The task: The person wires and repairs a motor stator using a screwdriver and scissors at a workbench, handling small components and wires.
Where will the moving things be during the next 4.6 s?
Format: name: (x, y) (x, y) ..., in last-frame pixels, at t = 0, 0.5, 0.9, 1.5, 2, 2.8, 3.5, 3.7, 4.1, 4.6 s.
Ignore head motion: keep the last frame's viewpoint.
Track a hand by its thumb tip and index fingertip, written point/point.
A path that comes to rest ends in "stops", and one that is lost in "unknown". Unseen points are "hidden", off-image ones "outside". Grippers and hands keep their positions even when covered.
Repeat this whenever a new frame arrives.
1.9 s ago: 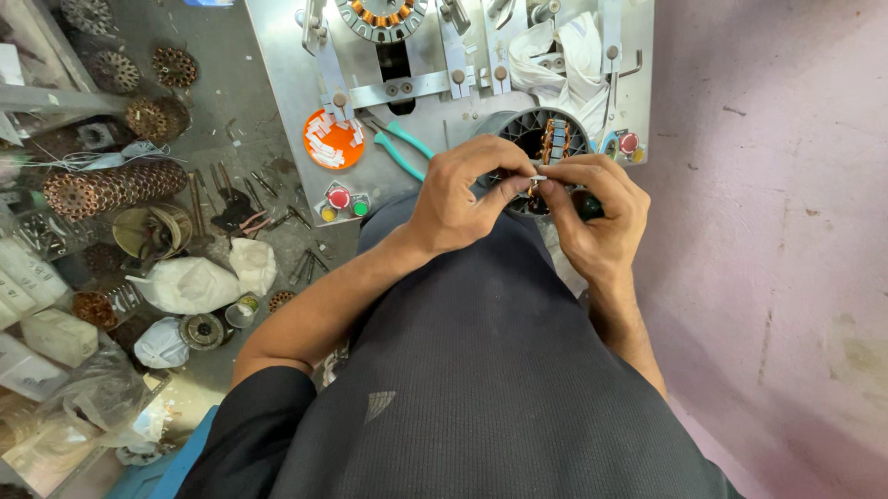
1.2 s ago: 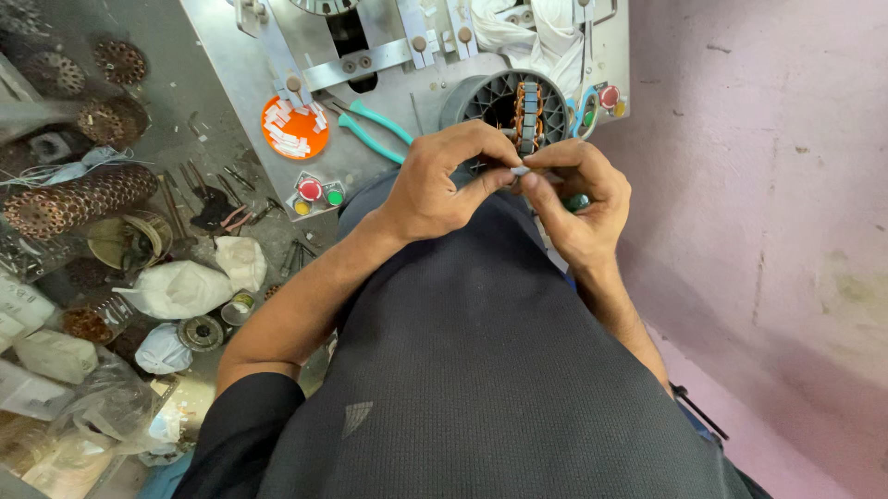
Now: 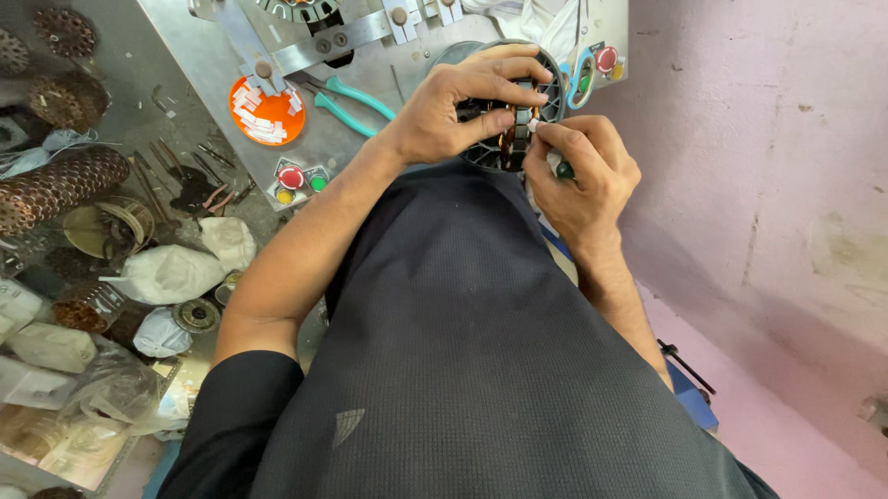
green-handled screwdriver: (559, 166) (569, 138) (597, 117) (589, 109) (580, 120) (595, 172) (600, 142) (617, 126) (603, 88) (683, 132)
left hand: (512, 126)/(539, 103) (514, 132)/(535, 106) (509, 152)/(533, 104) (510, 165)/(537, 103) (507, 179)/(530, 57) (506, 130)/(531, 57) (512, 127)/(537, 98) (514, 123)/(538, 96) (516, 121)/(535, 97) (366, 103)/(355, 87)
right hand: (539, 134)/(541, 126) (540, 130)/(541, 117) (547, 128)/(551, 112) (536, 134)/(552, 115) (548, 113)/(567, 71) (567, 157)/(652, 171) (579, 134)/(642, 141) (586, 122)/(660, 119) (580, 99)/(639, 78) (671, 112)/(742, 107)

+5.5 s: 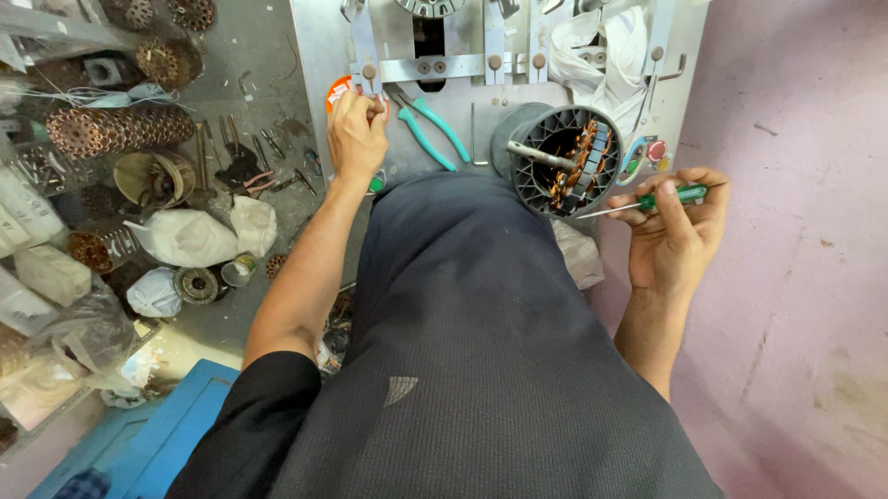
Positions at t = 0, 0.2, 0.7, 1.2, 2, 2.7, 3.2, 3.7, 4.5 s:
copper-wound motor stator with shaft: (584, 166) (584, 166) (584, 166) (584, 166) (584, 166) (579, 160) (571, 168) (569, 175) (566, 183)
green-handled screwdriver: (647, 202) (650, 203) (592, 213) (605, 214) (601, 216) (608, 224) (595, 223) (595, 215) (626, 199)
small white insulation strip: hidden hidden (502, 161) (563, 181) (564, 185) (588, 181) (580, 180) (579, 181) (575, 197)
left hand: (383, 114)/(377, 113) (381, 120)/(378, 116) (490, 163)/(488, 133) (551, 185)/(549, 170) (553, 191)/(558, 171) (565, 181)/(589, 152) (559, 172)/(595, 158) (565, 180)/(597, 163) (552, 201)/(592, 167)
right hand: (667, 183)/(688, 171) (671, 185)/(690, 173) (555, 195)/(563, 174) (570, 184)/(574, 174) (570, 189)/(580, 185) (586, 187)/(600, 185) (580, 187)/(593, 186) (579, 189)/(586, 182) (577, 198)/(589, 187)

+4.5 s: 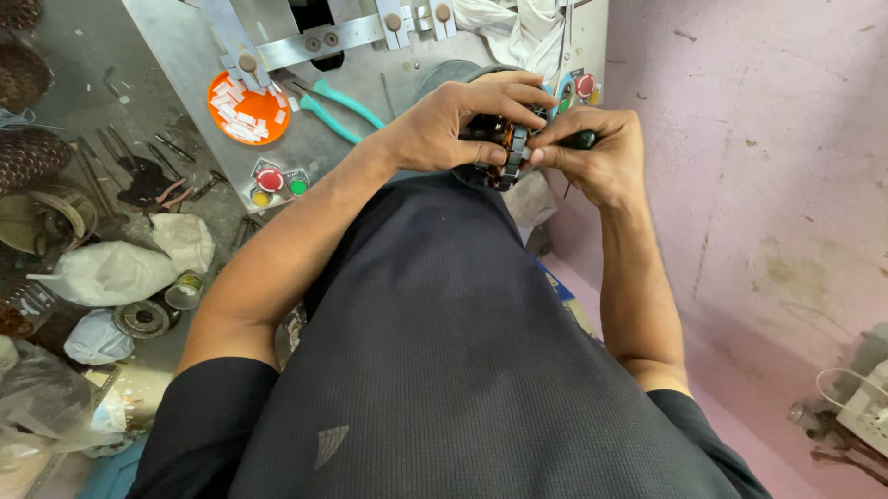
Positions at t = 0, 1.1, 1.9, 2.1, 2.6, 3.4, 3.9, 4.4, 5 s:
copper-wound motor stator with shaft: (515, 147) (515, 138) (508, 136) (522, 183) (550, 131) (543, 127) stops
green-handled screwdriver: (580, 144) (611, 154) (558, 179) (566, 199) (595, 154) (583, 156) (589, 164) (631, 172) (621, 161)
left hand: (504, 169)/(538, 123) (510, 194)/(553, 83) (497, 136)/(526, 105) (512, 184)/(538, 155) (539, 128)/(572, 95) (534, 131)/(564, 99) (531, 133)/(563, 99) (530, 133)/(562, 98) (530, 123)/(561, 102)
right hand: (530, 153)/(539, 139) (631, 153)/(646, 143) (536, 164)/(586, 203) (547, 190)/(593, 200) (565, 138)/(621, 159) (556, 144)/(606, 151) (559, 148)/(613, 147) (594, 148)/(706, 133) (589, 145)/(702, 117)

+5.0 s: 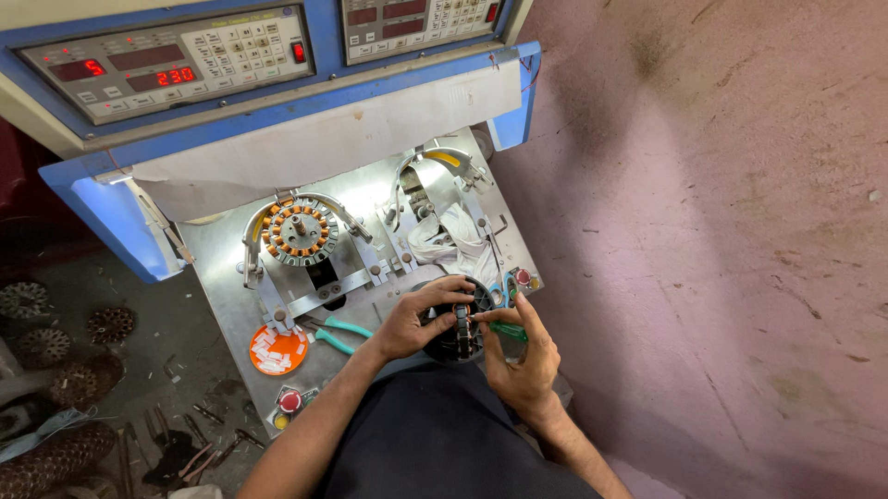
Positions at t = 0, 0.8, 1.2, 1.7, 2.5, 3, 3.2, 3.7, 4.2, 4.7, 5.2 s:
copper-wound motor stator with shaft: (462, 323) (462, 327) (462, 322) (465, 322) (466, 323) (463, 313) (464, 311) (465, 312) (453, 302) stops
green-handled screwdriver: (499, 327) (493, 327) (517, 312) (505, 303) (512, 307) (518, 292) (511, 290) (504, 287) (555, 287) (512, 302) (527, 308)
left hand: (456, 319)/(470, 301) (456, 319)/(470, 304) (454, 318)/(470, 301) (459, 317)/(472, 301) (456, 316)/(473, 302) (460, 307)/(469, 294) (462, 307)/(469, 293) (461, 306)/(470, 292) (347, 305)/(345, 298) (297, 352)/(289, 343) (289, 341)/(288, 332)
right hand: (485, 323)/(520, 294) (474, 321)/(532, 299) (497, 303)/(572, 293) (488, 298)/(552, 274) (495, 303)/(561, 280) (501, 293)/(554, 266) (495, 292)/(541, 262) (490, 293)/(513, 271) (538, 282)/(582, 268) (500, 302)/(526, 277) (507, 297)/(523, 276)

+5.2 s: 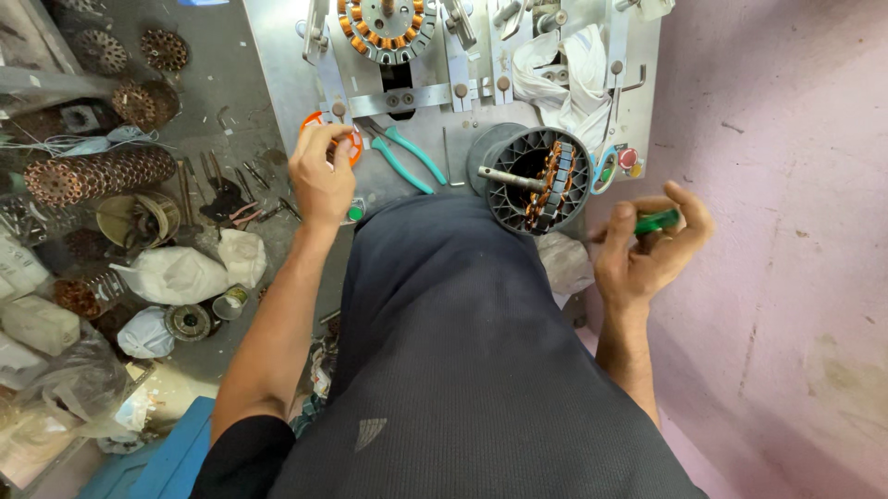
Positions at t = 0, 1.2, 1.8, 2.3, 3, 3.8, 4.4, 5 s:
copper-wound motor stator with shaft: (554, 184) (554, 184) (554, 184) (535, 178) (534, 186) stops
green-handled screwdriver: (644, 226) (548, 218) (562, 228) (569, 231) (558, 225) (593, 200) (584, 194) (600, 229)
small white insulation strip: hidden (520, 192) (524, 200) (548, 194) (543, 189) (544, 196) hidden hidden
left hand: (345, 141)/(347, 131) (507, 191)/(508, 182) (513, 201)/(516, 186) (526, 181)/(548, 145) (520, 195)/(551, 167) (517, 205)/(551, 165) (520, 206)/(555, 162) (520, 233)/(570, 148)
right hand: (625, 202)/(664, 186) (525, 193)/(531, 190) (529, 206)/(537, 199) (549, 199)/(560, 197) (544, 196)/(551, 194) (549, 199)/(558, 187) (541, 195)/(560, 181) (580, 219)/(656, 225)

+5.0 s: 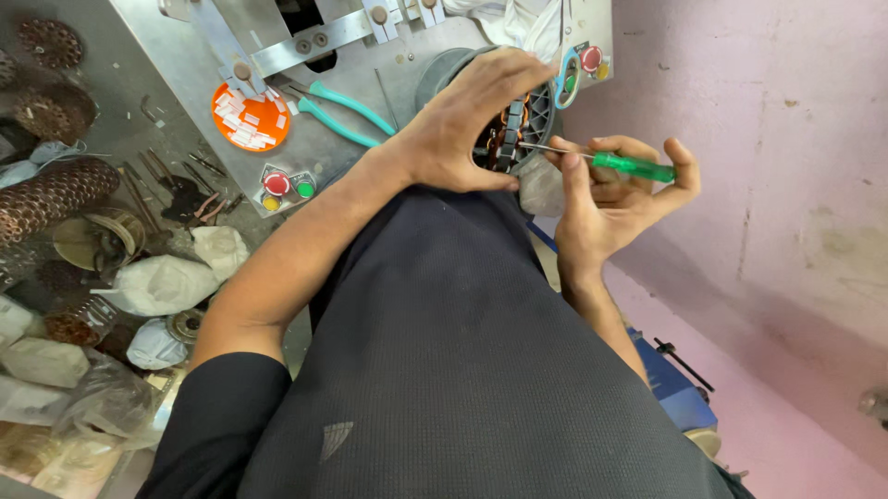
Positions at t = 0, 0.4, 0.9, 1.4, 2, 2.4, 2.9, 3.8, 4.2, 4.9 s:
copper-wound motor stator with shaft: (511, 130) (525, 133) (525, 128) (529, 135) (529, 126) stops
green-handled screwdriver: (599, 159) (563, 207) (607, 162) (606, 105) (625, 130) hidden hidden (565, 195) (567, 179) (581, 196)
left hand: (509, 182)/(547, 72) (512, 150)/(540, 112) (512, 130)/(541, 103) (520, 131)/(540, 107) (305, 126)/(294, 119) (301, 131)/(289, 130) (302, 141)/(293, 127) (508, 164)/(505, 153) (503, 161)/(500, 151) (518, 171)/(519, 158)
right hand: (574, 153)/(664, 141) (541, 176)/(583, 208) (576, 146)/(650, 161) (576, 114)/(649, 105) (619, 102)/(616, 96) (589, 67)/(576, 93) (588, 67)/(575, 87) (516, 166)/(526, 164) (519, 155)/(531, 148) (530, 170)/(544, 156)

